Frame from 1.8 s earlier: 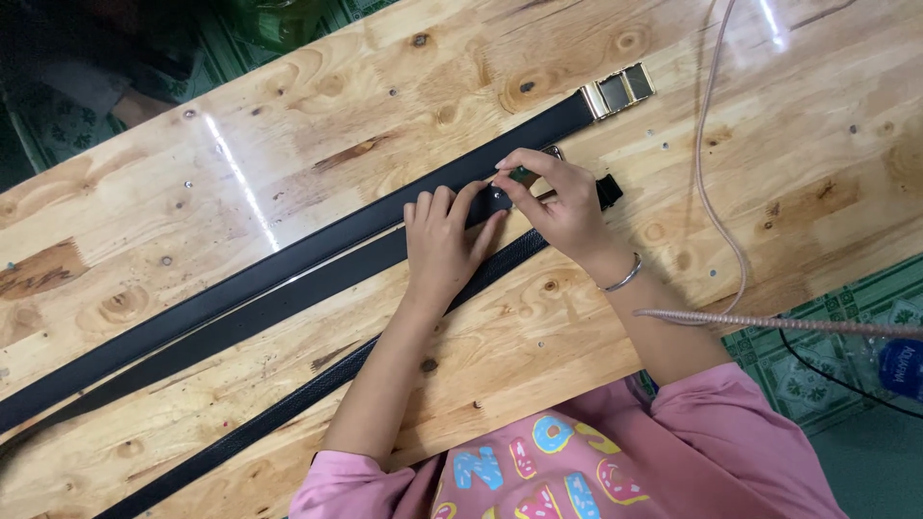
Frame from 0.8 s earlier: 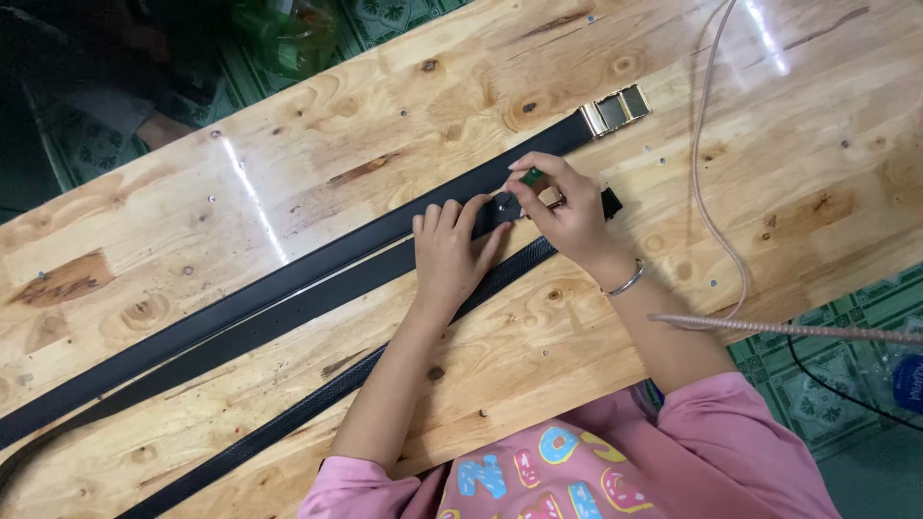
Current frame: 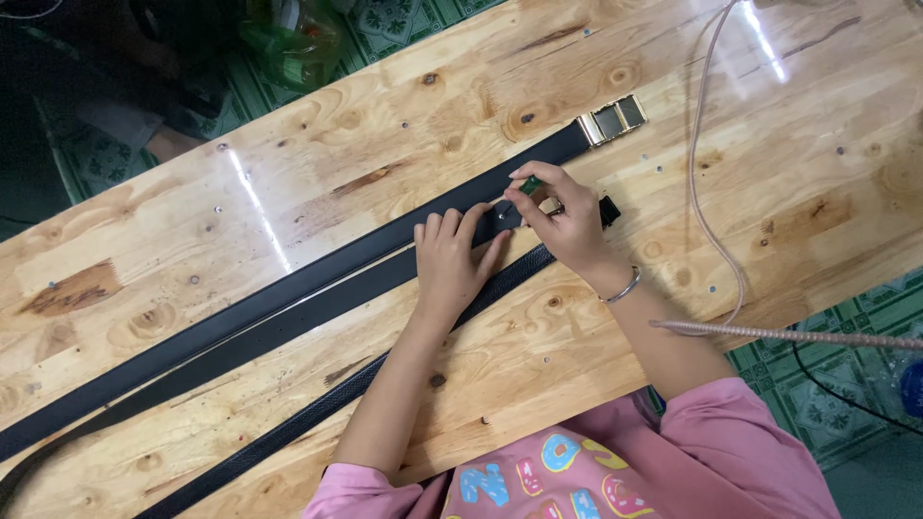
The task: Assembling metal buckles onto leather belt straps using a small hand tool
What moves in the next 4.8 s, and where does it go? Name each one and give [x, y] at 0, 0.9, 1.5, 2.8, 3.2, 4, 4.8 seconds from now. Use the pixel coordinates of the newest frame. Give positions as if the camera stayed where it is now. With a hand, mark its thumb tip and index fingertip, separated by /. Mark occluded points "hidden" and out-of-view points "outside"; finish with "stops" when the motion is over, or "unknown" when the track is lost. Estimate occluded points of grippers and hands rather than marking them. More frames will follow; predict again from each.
green-handled screwdriver: [528, 186] [531, 193] [526, 198] [516, 201] [515, 205] [518, 210] [508, 180]
right hand: [514, 190]/[515, 176] [515, 193]/[518, 179] [509, 198]/[510, 184] [498, 205]/[498, 185] [503, 213]/[497, 185] [497, 213]/[496, 192] [498, 193]/[501, 180]

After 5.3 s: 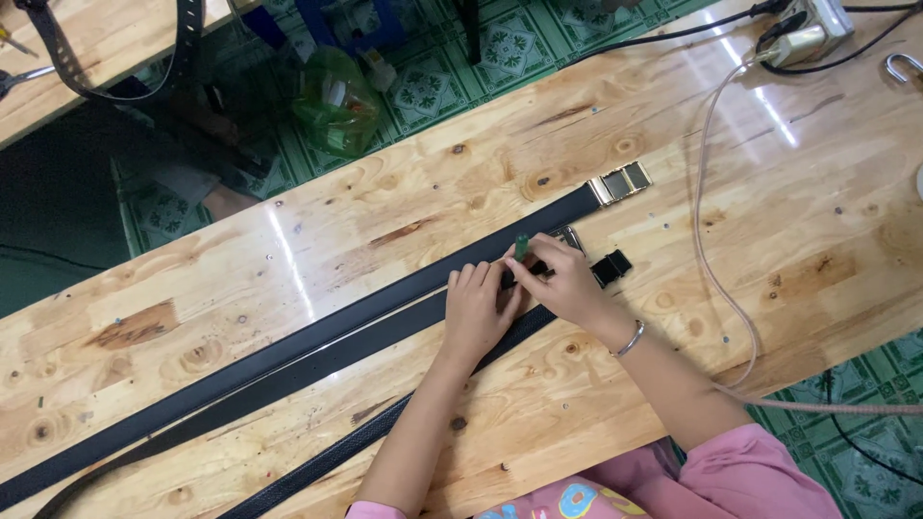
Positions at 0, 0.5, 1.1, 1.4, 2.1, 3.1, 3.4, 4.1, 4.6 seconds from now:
green-handled screwdriver: [521, 249] [566, 216] [580, 199] [518, 226] [505, 273] [555, 202] [589, 209] [565, 210] [561, 214]
left hand: [520, 287]/[507, 271] [522, 281]/[519, 266] [524, 288]/[517, 284] [479, 279]/[472, 251] [499, 279]/[506, 249] [468, 281]/[481, 307] [467, 276]/[477, 304] [465, 264]/[483, 258] [464, 262]/[482, 266]
right hand: [512, 258]/[509, 255] [545, 227]/[537, 226] [561, 211]/[551, 212] [515, 257]/[514, 256] [501, 290]/[533, 298] [555, 210]/[535, 226] [564, 208]/[552, 202] [578, 210]/[558, 200] [572, 213]/[554, 204]

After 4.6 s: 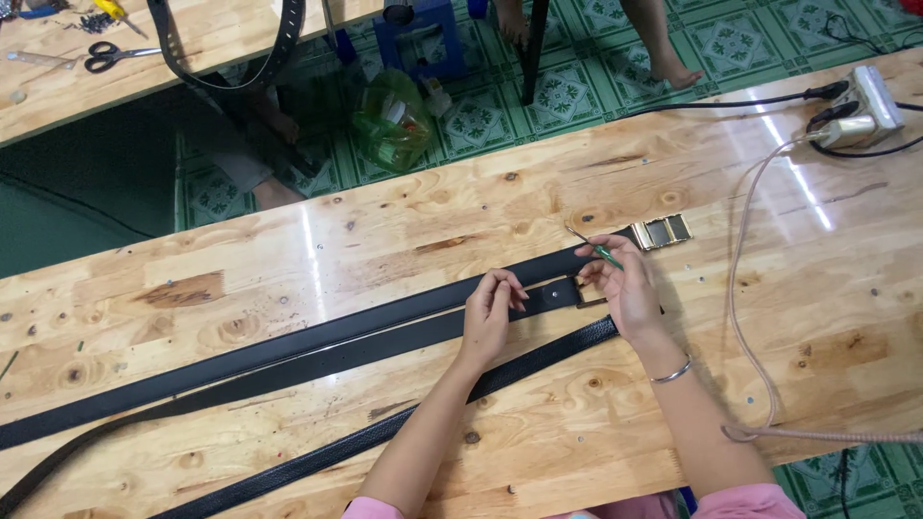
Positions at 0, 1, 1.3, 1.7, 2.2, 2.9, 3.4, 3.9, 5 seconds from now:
green-handled screwdriver: [601, 252] [599, 255] [596, 255] [607, 263] [616, 289] [605, 294] [603, 299] [602, 300] [596, 294]
left hand: [504, 281]/[521, 288] [515, 285]/[532, 280] [511, 295]/[536, 298] [506, 297]/[525, 306] [508, 291]/[526, 297] [507, 290]/[526, 298] [507, 291]/[526, 298] [507, 291]/[528, 297] [534, 298]/[544, 281]
right hand: [613, 253]/[595, 243] [607, 256]/[589, 248] [607, 256]/[588, 248] [624, 251]/[597, 254] [607, 258]/[587, 291] [592, 264]/[576, 297] [581, 272]/[574, 303] [575, 274]/[570, 304] [597, 272]/[568, 292]

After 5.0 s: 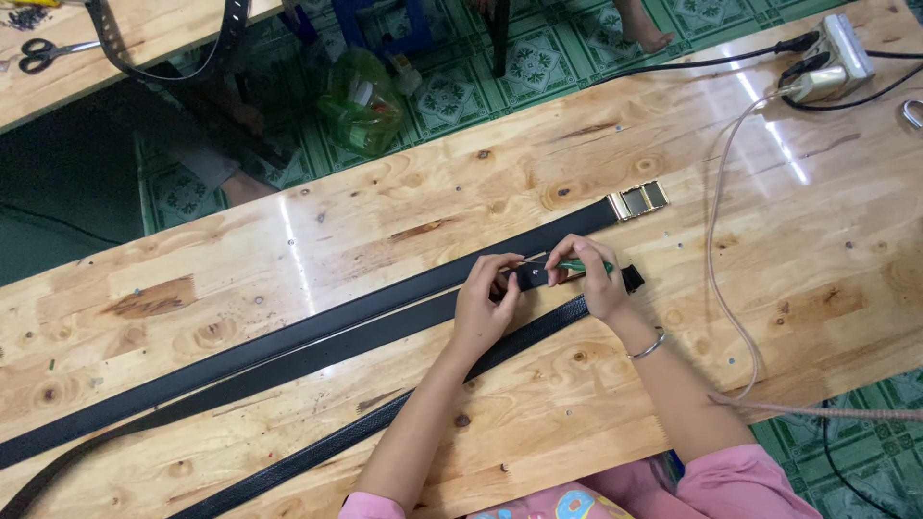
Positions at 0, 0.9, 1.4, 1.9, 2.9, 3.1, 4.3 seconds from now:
green-handled screwdriver: [575, 267] [563, 271] [564, 268] [663, 221] [593, 259] stops
left hand: [514, 275]/[522, 258] [515, 274]/[520, 266] [509, 271]/[512, 267] [492, 259]/[505, 259] [495, 266]/[499, 254] stops
right hand: [575, 244]/[548, 266] [560, 250]/[537, 260] [554, 250]/[546, 262] [674, 197]/[650, 205] [571, 238]/[566, 265] [575, 237]/[570, 268] [573, 240]/[567, 273]

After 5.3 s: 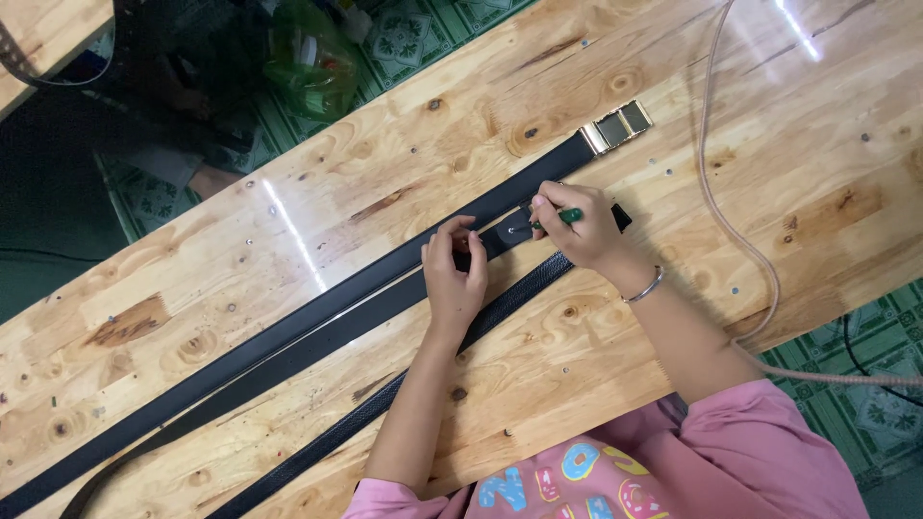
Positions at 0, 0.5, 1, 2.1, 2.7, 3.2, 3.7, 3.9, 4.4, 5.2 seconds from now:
green-handled screwdriver: [561, 218] [553, 223] [542, 223] [525, 207] [519, 212] [520, 215] [527, 216] [527, 215] stops
left hand: [470, 234]/[473, 220] [472, 236]/[472, 222] [510, 236]/[507, 232] [518, 248]/[493, 228] stops
right hand: [535, 194]/[541, 233] [510, 222]/[544, 224] [498, 220]/[534, 221] [514, 211]/[511, 198] [518, 215]/[503, 191] [509, 218]/[509, 200] [512, 213]/[522, 202] [508, 214]/[526, 206] [511, 209]/[541, 215] [510, 215]/[531, 211]

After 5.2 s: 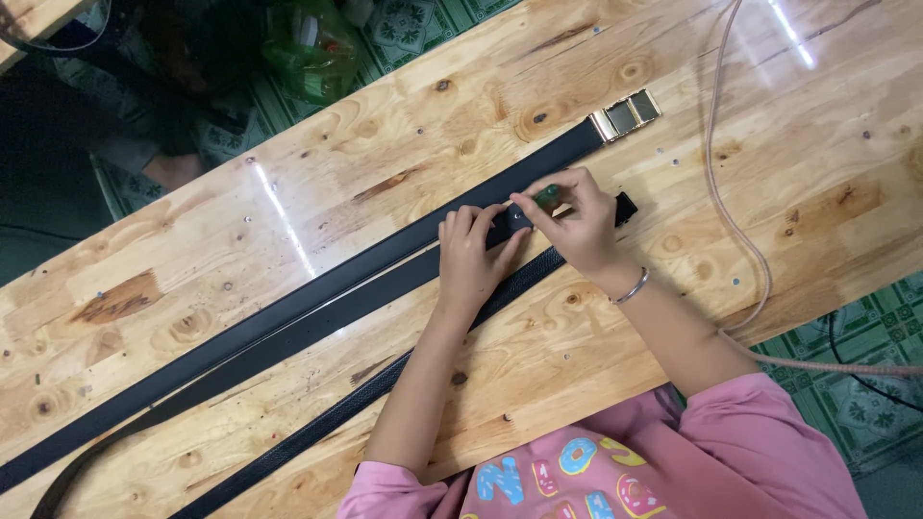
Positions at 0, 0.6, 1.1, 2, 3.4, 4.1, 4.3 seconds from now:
green-handled screwdriver: [545, 196] [540, 190] [543, 191] [539, 195] [544, 195] [671, 123] [671, 126]
right hand: [521, 195]/[542, 191] [548, 191]/[528, 158] [543, 192]/[529, 163] [527, 197]/[515, 176] [523, 194]/[520, 174] [702, 100]/[702, 88] [701, 100]/[701, 90]

